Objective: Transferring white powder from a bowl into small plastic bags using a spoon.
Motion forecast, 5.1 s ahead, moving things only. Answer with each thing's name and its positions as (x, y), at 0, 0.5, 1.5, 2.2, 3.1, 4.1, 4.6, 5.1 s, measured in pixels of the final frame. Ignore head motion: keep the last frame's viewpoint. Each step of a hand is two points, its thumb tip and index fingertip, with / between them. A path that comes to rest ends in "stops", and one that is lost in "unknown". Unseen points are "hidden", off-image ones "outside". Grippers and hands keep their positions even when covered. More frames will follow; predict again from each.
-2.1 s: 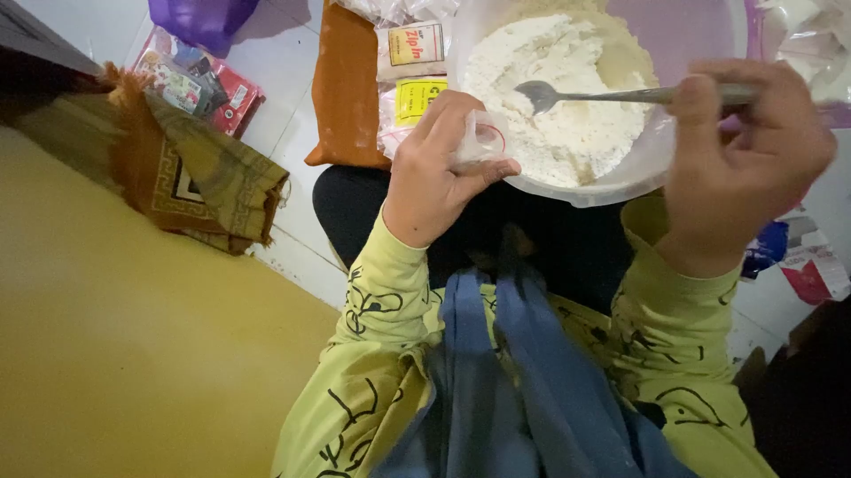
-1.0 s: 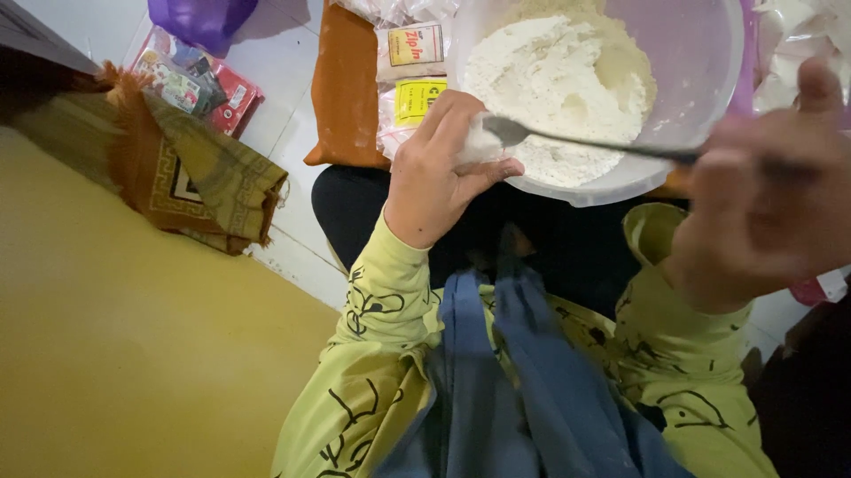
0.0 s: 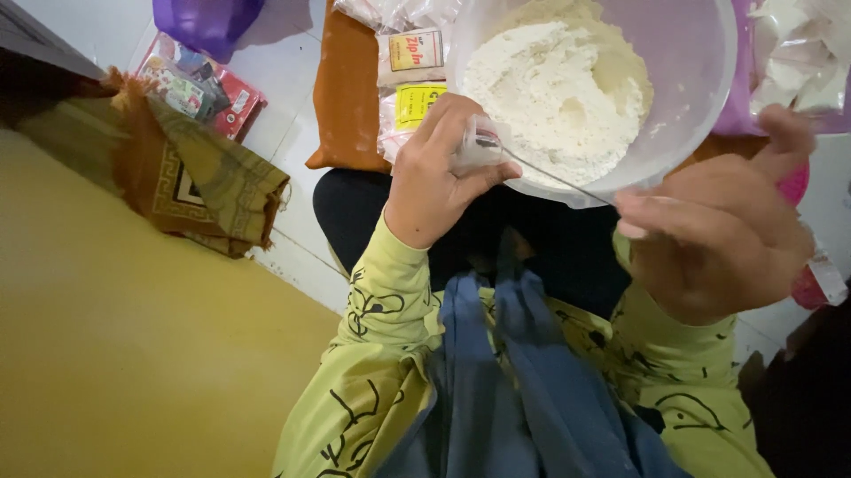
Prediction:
long metal spoon: (565, 183) (579, 180) (658, 75) (674, 75) (664, 114) (568, 186) (575, 182) (693, 85)
right hand: (609, 192)/(619, 204) (642, 176)/(625, 197) (726, 50)/(728, 48) (754, 44)/(753, 40) (804, 76)/(793, 68) (605, 193)/(623, 216) (625, 189)/(628, 198) outside

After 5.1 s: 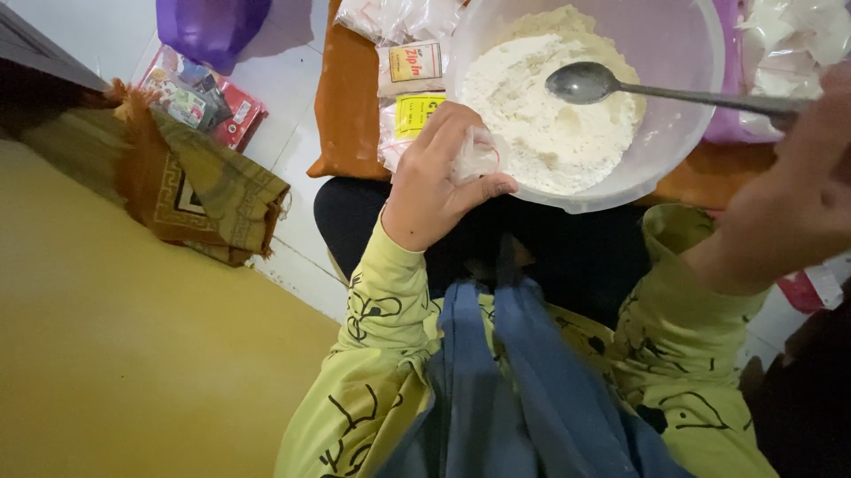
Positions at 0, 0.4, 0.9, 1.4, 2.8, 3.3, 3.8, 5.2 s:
long metal spoon: (685, 96) (645, 79) (654, 81) (656, 102) (600, 181) (670, 72) (639, 77) (643, 135)
right hand: (848, 101)/outside (705, 51)/(700, 59) (734, 48)/(734, 48) (815, 57)/(791, 59) (672, 192)/(679, 204) (767, 53)/(769, 49) (701, 47)/(692, 49) (797, 98)/(782, 89)

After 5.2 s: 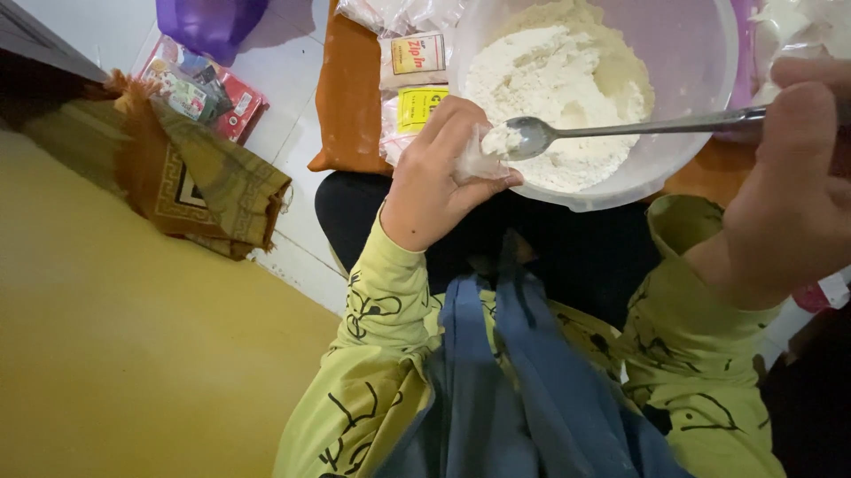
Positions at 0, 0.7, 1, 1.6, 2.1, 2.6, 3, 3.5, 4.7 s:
long metal spoon: (652, 127) (549, 200) (550, 207) (567, 207) (670, 110) (629, 81) (661, 77) (656, 123) (577, 206)
left hand: (521, 181)/(487, 136) (521, 179)/(486, 143) (522, 191)/(484, 136) (526, 212)/(488, 140) (523, 202)/(487, 141) (524, 210)/(487, 146) (528, 209)/(488, 148) (528, 204)/(485, 146) (528, 201)/(487, 153)
right hand: (816, 88)/(800, 79) (573, 207)/(576, 222) (586, 219)/(592, 234) (606, 215)/(615, 235) (840, 128)/(827, 121) (681, 47)/(679, 55) (749, 46)/(750, 44) (826, 78)/(801, 68) (641, 208)/(647, 230)

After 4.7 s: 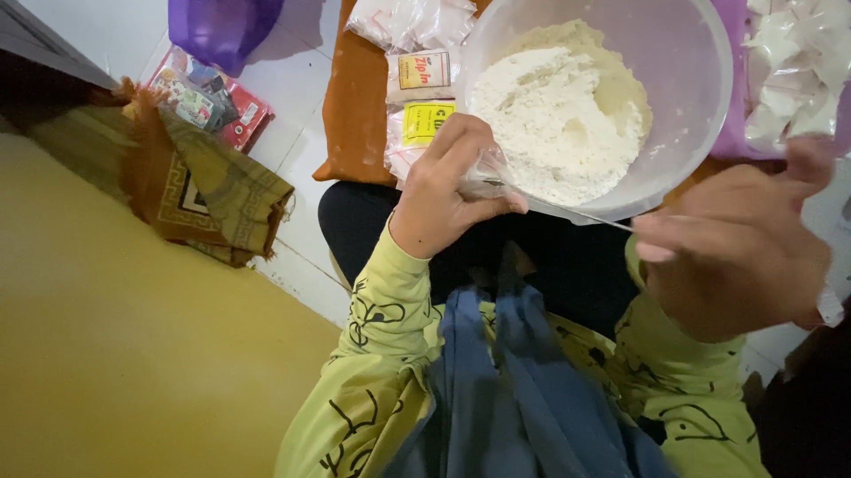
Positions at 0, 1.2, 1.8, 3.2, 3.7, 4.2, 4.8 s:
long metal spoon: (578, 212) (638, 110) (671, 103) (627, 171) (553, 207) (560, 222) (574, 214)
right hand: (640, 215)/(646, 236) (710, 77)/(705, 80) (786, 74)/(784, 73) (726, 143)/(725, 150) (586, 204)/(594, 214) (595, 261)/(617, 257) (631, 233)/(647, 252)

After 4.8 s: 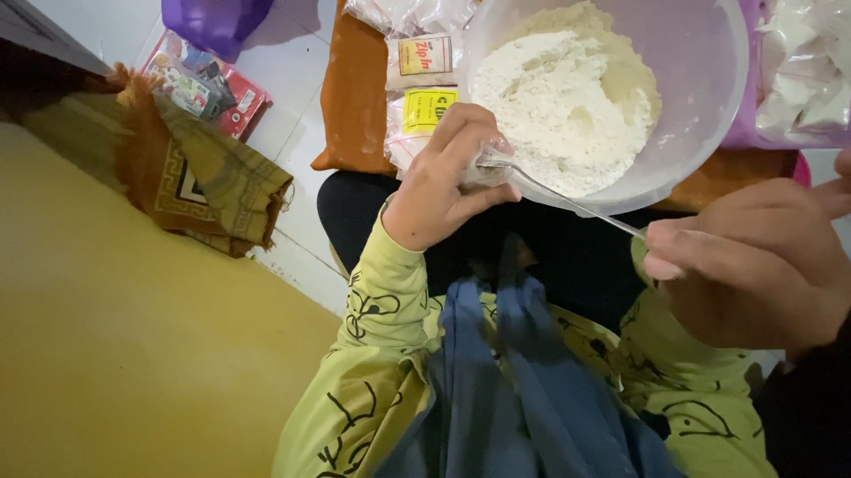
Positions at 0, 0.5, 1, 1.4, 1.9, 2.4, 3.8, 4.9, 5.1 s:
long metal spoon: (578, 206) (589, 203) (700, 89) (643, 98) (693, 89) (735, 84) (703, 106) (615, 106) (694, 117)
small clear plastic zip bag: (488, 165) (486, 168) (485, 167) (486, 169) (486, 168) (486, 165) (485, 165) (474, 159) (468, 166)
left hand: (522, 195)/(504, 149) (521, 196)/(503, 153) (519, 196)/(499, 148) (521, 200)/(501, 151) (520, 198)/(501, 149) (521, 196)/(499, 147) (526, 187)/(498, 146) (516, 184)/(490, 138) (529, 187)/(491, 139)
right hand: (638, 226)/(654, 246) (653, 207)/(662, 231) (848, 94)/(845, 78) (682, 71)/(679, 84) (808, 59)/(806, 57) (830, 139)/(817, 132) (792, 149)/(794, 149) (619, 92)/(633, 74) (669, 95)/(682, 92)

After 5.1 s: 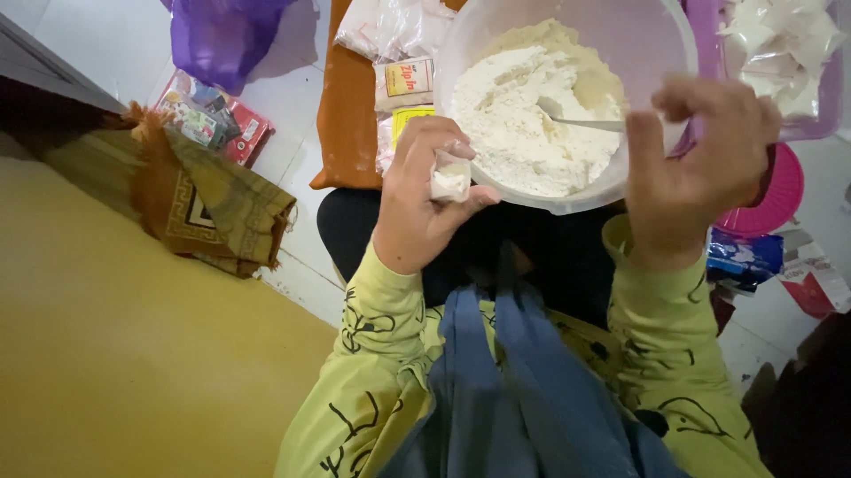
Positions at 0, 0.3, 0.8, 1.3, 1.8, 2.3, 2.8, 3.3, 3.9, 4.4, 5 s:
small clear plastic zip bag: (451, 178) (536, 152) (582, 123) (580, 111) (559, 114) (555, 118) (545, 122) (548, 127) (539, 134) (562, 132) (554, 134)
left hand: (508, 195)/(470, 153) (576, 166)/(544, 101) (576, 151)/(569, 79) (563, 132)/(556, 106) (541, 107)/(535, 101) (539, 107)/(533, 101) (534, 103)/(526, 96) (550, 121)/(536, 93) (545, 132)/(538, 96) (540, 126)/(506, 96) (541, 124)/(505, 112)
right hand: (634, 106)/(644, 103) (561, 194)/(592, 162) (624, 120)/(631, 125) (614, 89)/(617, 98) (590, 92)/(596, 99) (581, 98)/(586, 102) (572, 115)/(582, 88) (576, 117)/(582, 92) (565, 123)/(578, 99) (590, 114)/(633, 94) (570, 118)/(588, 87)

